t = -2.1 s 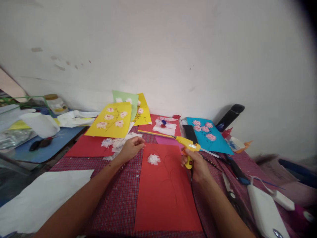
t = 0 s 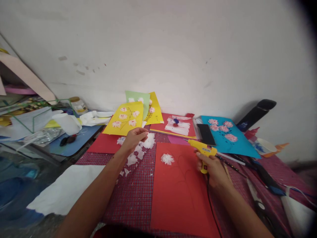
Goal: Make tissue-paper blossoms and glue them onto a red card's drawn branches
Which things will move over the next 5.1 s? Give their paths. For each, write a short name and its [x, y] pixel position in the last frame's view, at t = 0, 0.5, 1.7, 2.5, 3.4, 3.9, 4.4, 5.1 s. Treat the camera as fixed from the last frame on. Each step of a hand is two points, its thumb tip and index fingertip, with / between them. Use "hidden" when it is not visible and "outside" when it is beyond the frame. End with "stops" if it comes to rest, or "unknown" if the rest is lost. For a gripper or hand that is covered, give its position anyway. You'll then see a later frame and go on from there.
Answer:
yellow hot glue gun: [203, 149] [203, 149] [204, 149] [210, 148] [208, 149] [206, 149] [203, 149] [202, 150]
left hand: [148, 133]/[147, 132] [149, 140]/[150, 134] [153, 140]/[153, 138] [157, 162]/[161, 150] [156, 158]/[160, 147] [151, 148]/[158, 144] [158, 162]/[162, 148] [158, 170]/[160, 148]
right hand: [197, 153]/[195, 153] [198, 153]/[196, 152] [198, 152]/[197, 153] [203, 151]/[202, 149] [202, 152]/[200, 151] [202, 152]/[198, 152] [199, 152]/[197, 152] [198, 153]/[196, 154]

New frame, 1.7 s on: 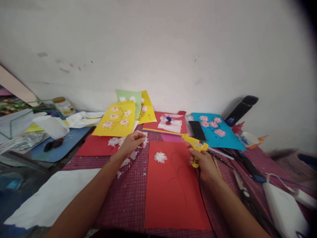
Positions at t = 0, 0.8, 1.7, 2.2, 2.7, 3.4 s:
left hand: [145, 139]/[145, 137] [150, 161]/[154, 148] [150, 157]/[153, 146] [144, 148]/[151, 143] [152, 161]/[155, 147] [151, 169]/[153, 147]

